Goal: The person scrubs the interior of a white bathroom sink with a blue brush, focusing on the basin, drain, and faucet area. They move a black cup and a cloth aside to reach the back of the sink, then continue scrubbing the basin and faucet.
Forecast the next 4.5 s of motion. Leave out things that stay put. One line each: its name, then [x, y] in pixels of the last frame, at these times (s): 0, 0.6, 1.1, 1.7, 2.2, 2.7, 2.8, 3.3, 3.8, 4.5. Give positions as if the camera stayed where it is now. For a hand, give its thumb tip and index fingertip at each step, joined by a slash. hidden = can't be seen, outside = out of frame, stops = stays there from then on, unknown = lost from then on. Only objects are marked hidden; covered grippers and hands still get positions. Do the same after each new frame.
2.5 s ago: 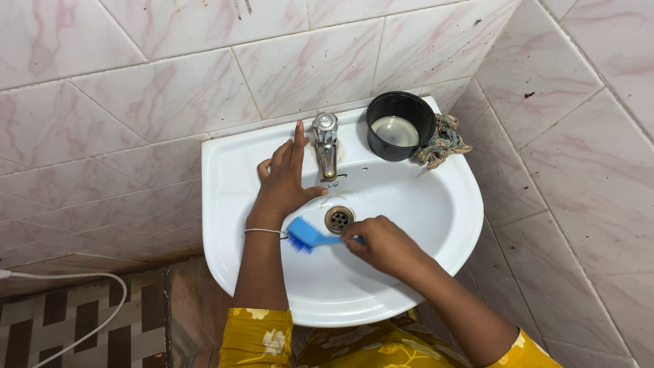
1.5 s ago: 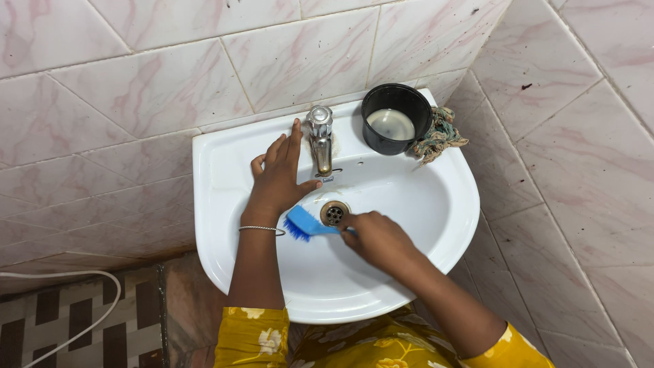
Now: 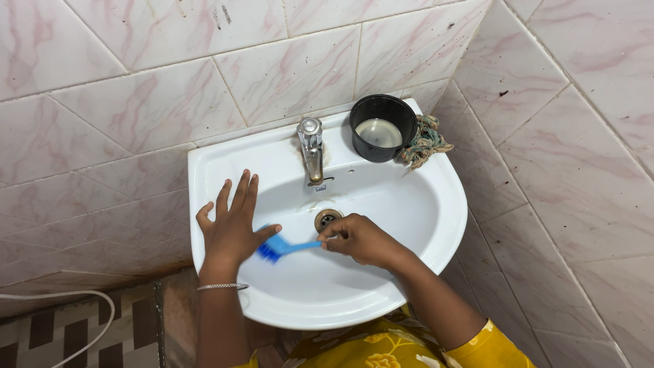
blue scrub brush: [289, 248] [292, 254] [305, 249] [311, 247] [314, 242] [289, 263] [310, 246] [286, 262] [295, 250] [287, 259]
left hand: [278, 231]/[255, 175] [265, 208]/[255, 181] [264, 210]/[255, 182] [264, 209]/[256, 183] [265, 209]/[255, 183] [264, 209]/[255, 183] [264, 210]/[255, 183] [263, 208]/[254, 183] [266, 206]/[255, 183] [259, 198]/[255, 184]
right hand: [328, 247]/[325, 245] [328, 256]/[325, 252] [331, 256]/[327, 249] [335, 252]/[330, 243] [339, 249]/[333, 239] [336, 261]/[330, 260] [338, 251]/[332, 243] [335, 260]/[331, 258] [328, 254]/[321, 250] [330, 261]/[327, 260]

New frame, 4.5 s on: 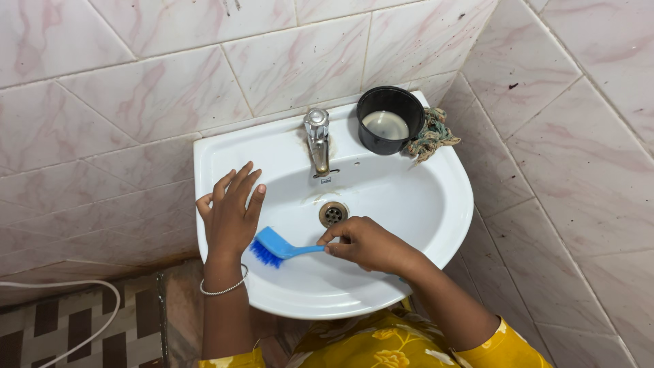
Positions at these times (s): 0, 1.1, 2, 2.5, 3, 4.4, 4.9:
blue scrub brush: [292, 250] [349, 228] [349, 222] [357, 215] [335, 242] [330, 252] [310, 267]
left hand: [265, 188]/[260, 174] [271, 194]/[261, 175] [270, 197]/[261, 175] [271, 196]/[261, 174] [271, 195]/[263, 174] [281, 199]/[285, 164] [280, 198]/[284, 163]
right hand: [335, 253]/[332, 252] [369, 234]/[366, 229] [367, 232]/[361, 226] [381, 223]/[378, 219] [366, 242]/[359, 235] [364, 243]/[357, 238] [359, 251]/[352, 251]

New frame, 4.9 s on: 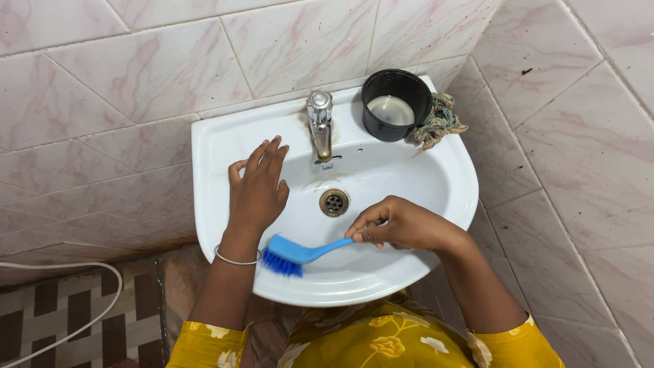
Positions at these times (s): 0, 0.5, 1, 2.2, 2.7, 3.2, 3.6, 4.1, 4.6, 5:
blue scrub brush: [310, 255] [320, 244] [347, 225] [310, 216] [312, 216] [306, 223] [301, 227] [311, 215] [323, 201] [312, 209]
left hand: [280, 185]/[284, 149] [284, 178]/[287, 149] [281, 179]/[289, 153] [316, 167]/[306, 130] [316, 171]/[303, 128] [319, 172]/[304, 126] [317, 171]/[304, 127] [310, 162]/[305, 132] [289, 148]/[281, 126] [268, 192]/[253, 144]
right hand: [360, 240]/[352, 239] [358, 235]/[353, 234] [376, 225]/[372, 222] [336, 216]/[333, 212] [343, 216]/[340, 211] [336, 222]/[331, 217] [334, 225]/[332, 224] [336, 216]/[333, 212] [347, 211]/[338, 199] [337, 221]/[333, 213]

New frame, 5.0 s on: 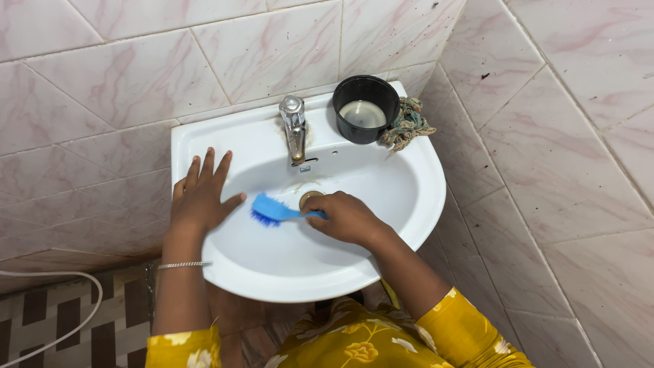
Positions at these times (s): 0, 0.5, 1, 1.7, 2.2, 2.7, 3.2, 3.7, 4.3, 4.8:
blue scrub brush: [287, 214] [275, 227] [269, 235] [262, 242] [303, 208] [280, 246] [334, 218] [323, 237] [336, 214] [323, 231]
left hand: [245, 197]/[231, 151] [236, 179]/[227, 163] [232, 177]/[226, 166] [233, 178]/[227, 166] [233, 179]/[226, 168] [235, 181]/[226, 168] [236, 185]/[227, 168] stops
right hand: [311, 224]/[308, 217] [305, 228]/[299, 220] [309, 234]/[300, 228] [310, 238]/[303, 233] [322, 217]/[318, 208] [315, 243]/[310, 238] [351, 224]/[353, 221] [351, 247]/[349, 232] [368, 223]/[363, 213] [356, 231]/[353, 221]

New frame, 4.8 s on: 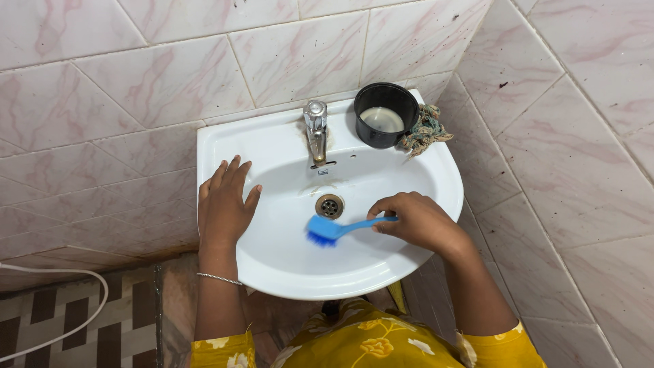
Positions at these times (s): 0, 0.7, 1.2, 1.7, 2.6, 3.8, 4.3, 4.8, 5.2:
blue scrub brush: [342, 230] [351, 229] [376, 206] [383, 203] [360, 217] [298, 234] [287, 192] [295, 207] [297, 206]
left hand: [259, 187]/[248, 164] [259, 187]/[248, 165] [259, 188]/[247, 164] [260, 187]/[248, 163] [260, 186]/[250, 163] [246, 175]/[237, 160] [234, 169]/[227, 158] [237, 171]/[228, 158] [242, 173]/[230, 158]
right hand: [374, 231]/[372, 221] [382, 226]/[381, 218] [401, 214]/[398, 207] [406, 214]/[401, 207] [382, 225]/[377, 216] [340, 234]/[336, 226] [318, 221]/[318, 210] [322, 225]/[322, 216] [323, 222]/[323, 213]

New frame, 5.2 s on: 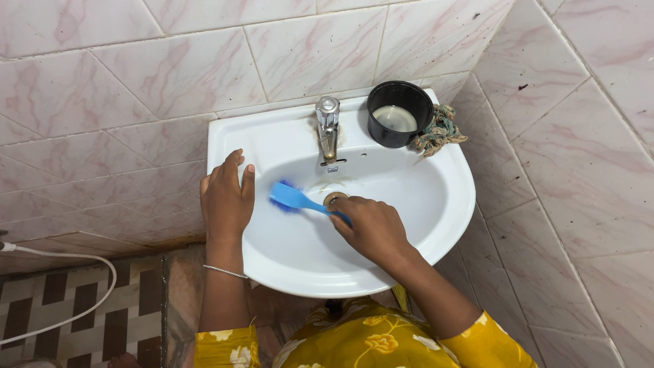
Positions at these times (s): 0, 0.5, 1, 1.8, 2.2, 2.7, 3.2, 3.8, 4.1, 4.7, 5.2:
blue scrub brush: [306, 202] [306, 199] [309, 187] [315, 176] [309, 161] [278, 178] [261, 174] [252, 160] [292, 134] [294, 160] [294, 173]
left hand: [251, 167]/[240, 152] [254, 166]/[242, 154] [254, 166]/[244, 155] [254, 165]/[244, 154] [248, 161]/[236, 148] [242, 158]/[223, 142] [227, 158]/[207, 140] [228, 154]/[212, 142] [240, 160]/[222, 146] [245, 166]/[229, 148] [250, 171]/[233, 149]
right hand: [331, 219]/[331, 210] [333, 216]/[332, 208] [346, 205]/[346, 196] [352, 197]/[355, 186] [338, 188]/[341, 180] [305, 198]/[307, 190] [288, 194]/[292, 187] [273, 179]/[279, 177] [308, 158]/[312, 152] [323, 175]/[325, 168] [325, 183]/[327, 175]

